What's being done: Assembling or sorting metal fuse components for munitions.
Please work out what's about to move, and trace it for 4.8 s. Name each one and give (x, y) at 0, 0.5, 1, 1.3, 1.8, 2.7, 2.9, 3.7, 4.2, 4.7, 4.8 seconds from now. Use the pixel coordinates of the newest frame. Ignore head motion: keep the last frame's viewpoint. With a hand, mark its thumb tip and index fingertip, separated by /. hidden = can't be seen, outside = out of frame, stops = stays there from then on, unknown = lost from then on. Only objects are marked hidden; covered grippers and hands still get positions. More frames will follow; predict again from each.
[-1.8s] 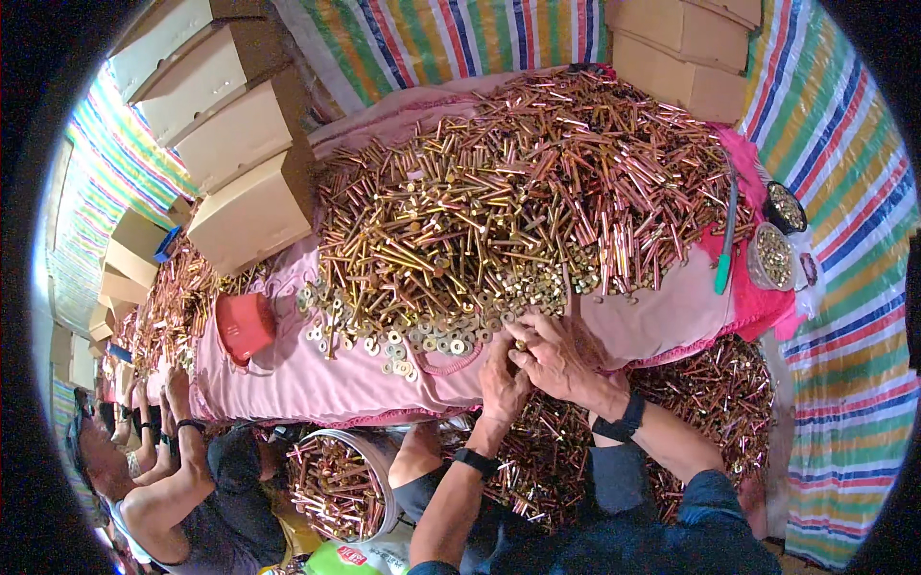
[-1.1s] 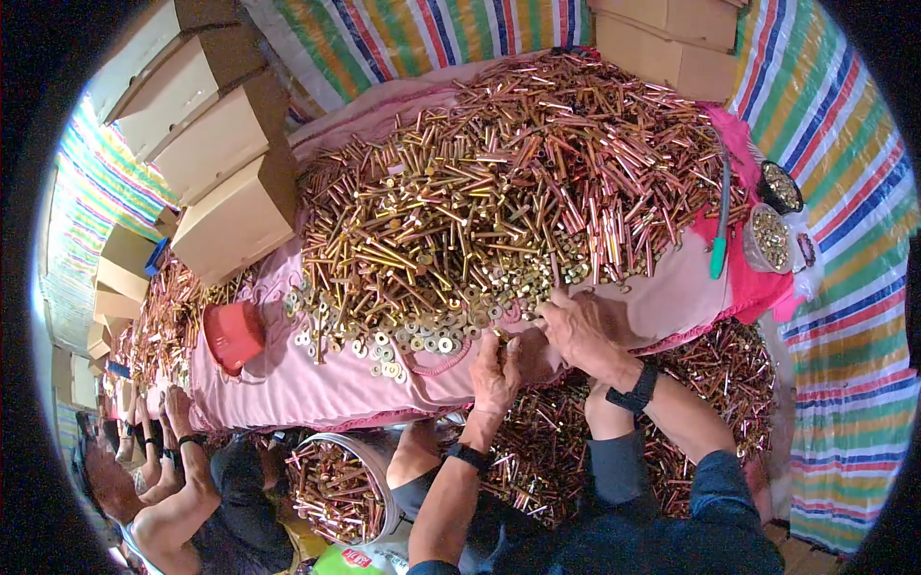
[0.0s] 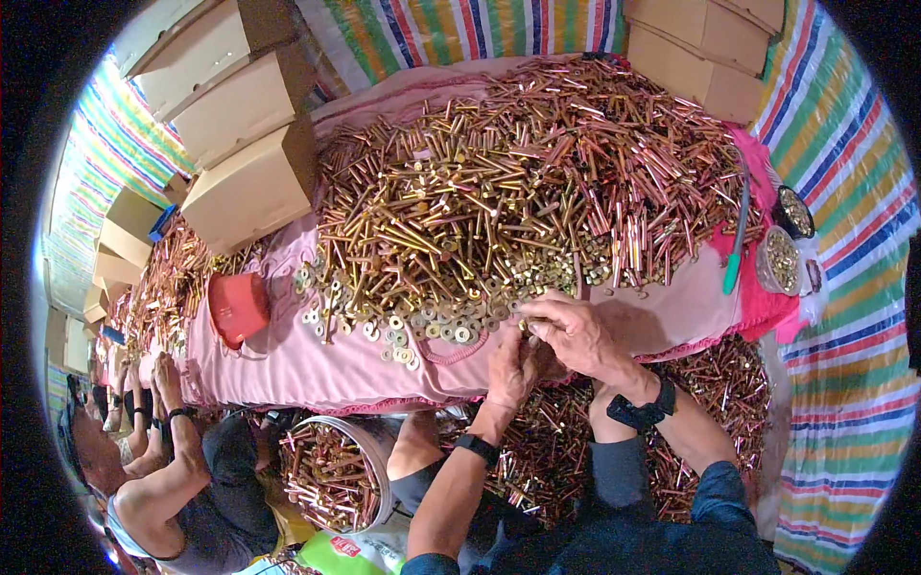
brass-colored bolt with sleeve: (524, 331) (526, 334) (527, 332) (525, 332) (529, 339) (534, 329) (498, 328) (500, 342) (516, 339) stops
left hand: (530, 342)/(521, 317) (529, 346)/(529, 323) (526, 351)/(528, 320) (529, 352)/(533, 331) (533, 351)/(537, 337) (533, 334)/(540, 326) (510, 328)/(516, 324) (515, 340)/(510, 338) (519, 348)/(514, 319) (533, 339)/(511, 311) (533, 339)/(510, 314)
right hand: (538, 326)/(523, 309) (530, 327)/(521, 316) (521, 334)/(526, 316) (529, 334)/(536, 322) (526, 338)/(543, 326) (549, 345)/(552, 341) (542, 330)/(547, 329) (522, 306)/(524, 303) (517, 325)/(528, 343) (591, 297)/(595, 295) (604, 282)/(608, 279)

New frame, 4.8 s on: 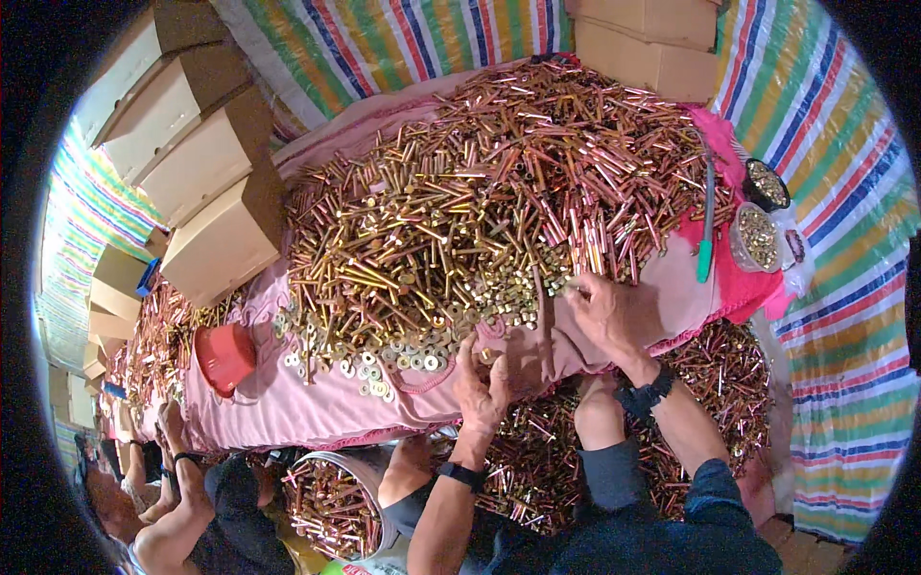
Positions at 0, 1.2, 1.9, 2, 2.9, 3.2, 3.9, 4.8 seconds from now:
small hex nut: (567, 289) (482, 341) (510, 336) (505, 337) (479, 351) stops
left hand: (502, 359)/(477, 337) (500, 360)/(485, 337) (491, 358)/(486, 354) (490, 360)/(486, 356) (494, 363)/(479, 335) (493, 363)/(488, 344) (489, 365)/(490, 350) (492, 365)/(484, 343)
right hand: (568, 292)/(573, 288) (481, 352)/(488, 336) (518, 343)/(515, 331) (508, 348)/(509, 340) (488, 347)/(476, 340) (483, 357)/(472, 350) (483, 354)/(486, 337) (485, 361)/(480, 347)

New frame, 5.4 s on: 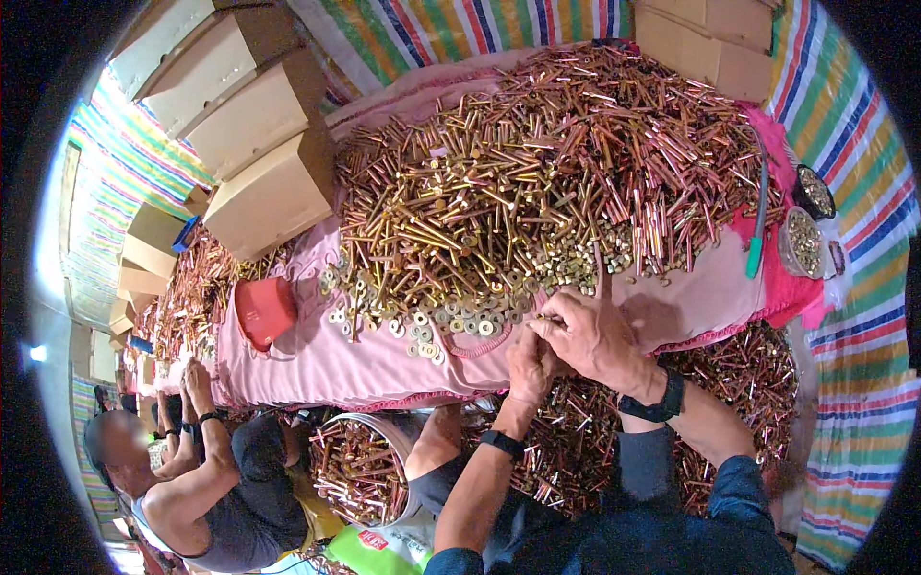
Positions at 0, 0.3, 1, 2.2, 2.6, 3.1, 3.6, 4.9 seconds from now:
brass-colored bolt with sleeve: (538, 331) (539, 332) (536, 332) (538, 334) (538, 337) (541, 337) (539, 336) (562, 339)
left hand: (545, 337)/(545, 326) (544, 339)/(539, 312) (545, 338)/(545, 327) (546, 340)/(537, 310) (546, 347)/(543, 329) (547, 345)/(546, 329) (542, 347)/(545, 330) (572, 353)/(563, 342)
right hand: (539, 324)/(549, 315) (543, 327)/(545, 316) (543, 329)/(541, 321) (537, 331)/(542, 316) (541, 331)/(536, 321) (537, 336)/(545, 324) (538, 332)/(540, 317) (551, 314)/(575, 309)

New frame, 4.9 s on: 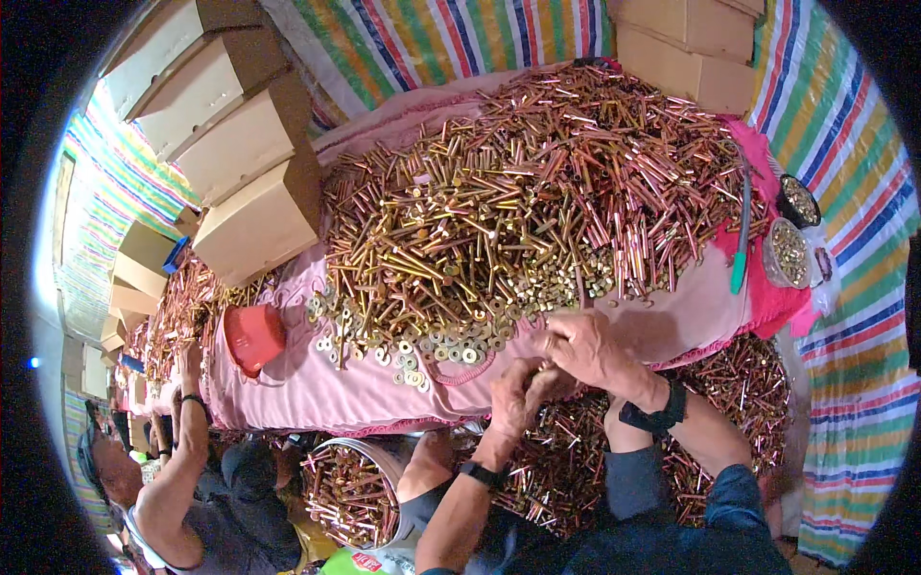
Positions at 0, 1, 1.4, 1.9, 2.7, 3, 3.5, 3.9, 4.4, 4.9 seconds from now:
bunch of brass-colored bolts: (433, 234) (405, 233) (419, 232) (425, 245) (445, 265) stops
left hand: (554, 378)/(545, 367) (376, 244)/(362, 233) (405, 244)/(389, 236) (425, 272)/(407, 252) (442, 287)/(415, 255) (437, 291)/(410, 254) (415, 344)/(378, 297) (395, 379)/(361, 358) (412, 373)/(374, 351) (403, 375)/(373, 352)
right hand: (531, 343)/(555, 336) (424, 208)/(435, 195) (427, 220)/(437, 204) (452, 234)/(449, 212) (474, 251)/(461, 218) (539, 310)/(535, 290) (535, 327)/(525, 304) (536, 316)/(524, 306) (586, 301)/(580, 295) (658, 313)/(655, 305)

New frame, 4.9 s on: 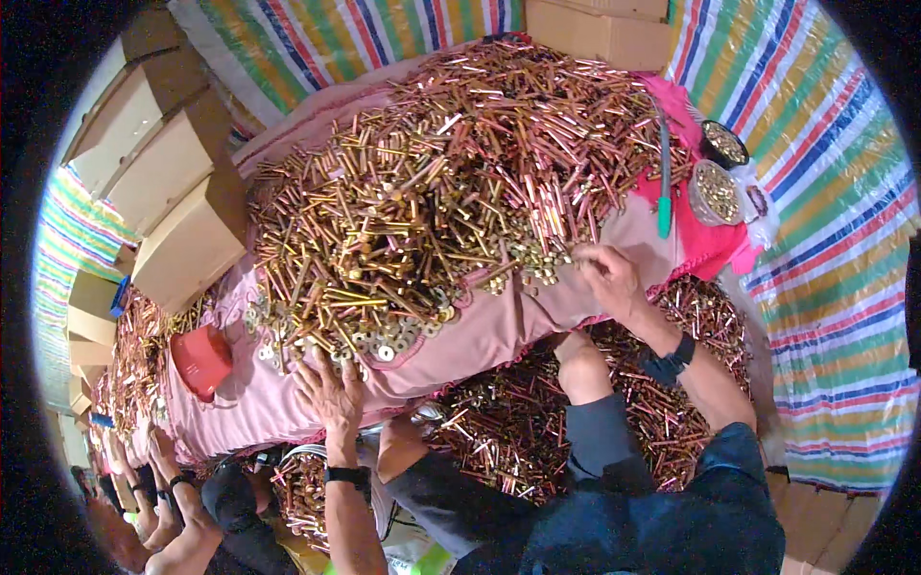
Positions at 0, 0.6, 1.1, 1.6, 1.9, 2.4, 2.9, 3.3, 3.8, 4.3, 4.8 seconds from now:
brass-colored bolt: hidden hidden hidden hidden hidden (420, 306) (419, 309) (449, 318) (459, 340) (458, 318) (469, 310)
right hand: (588, 264)/(584, 257) (515, 308)/(506, 293) (465, 290)/(460, 279) (499, 266)/(488, 261) (484, 321)/(483, 312) (487, 277)/(488, 274) (416, 313)/(430, 308) (462, 332)/(467, 328) (496, 312)/(495, 310) (515, 279)/(517, 272) (496, 270)/(506, 267)

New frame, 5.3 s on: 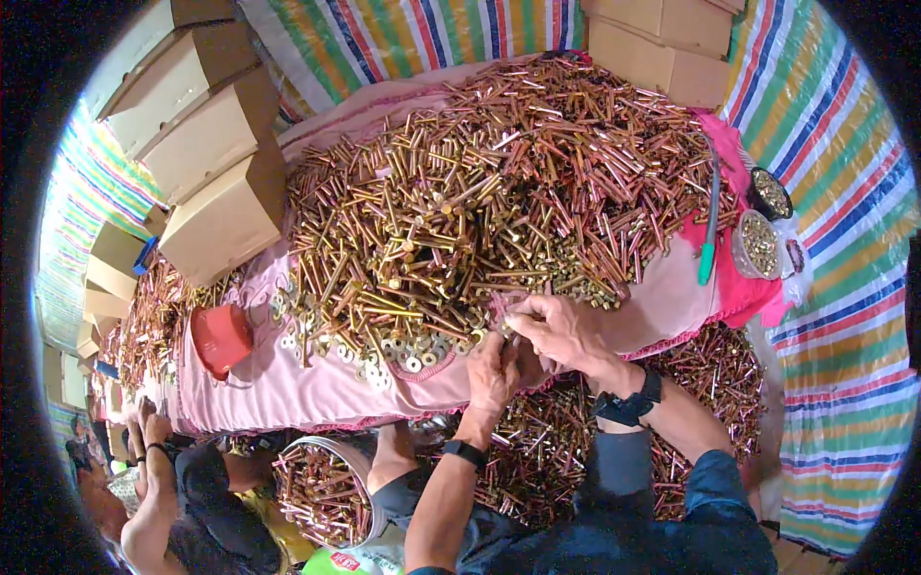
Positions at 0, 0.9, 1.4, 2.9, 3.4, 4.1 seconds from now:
left hand: (512, 344)/(506, 346) (513, 336)/(510, 334) (515, 337)/(509, 341) (516, 343)/(510, 325) (515, 336)/(506, 340) (519, 340)/(510, 338)
right hand: (512, 318)/(515, 323) (606, 285)/(610, 281) (594, 278)/(592, 265) (506, 330)/(492, 308) (575, 325)/(575, 317) (518, 324)/(513, 310)

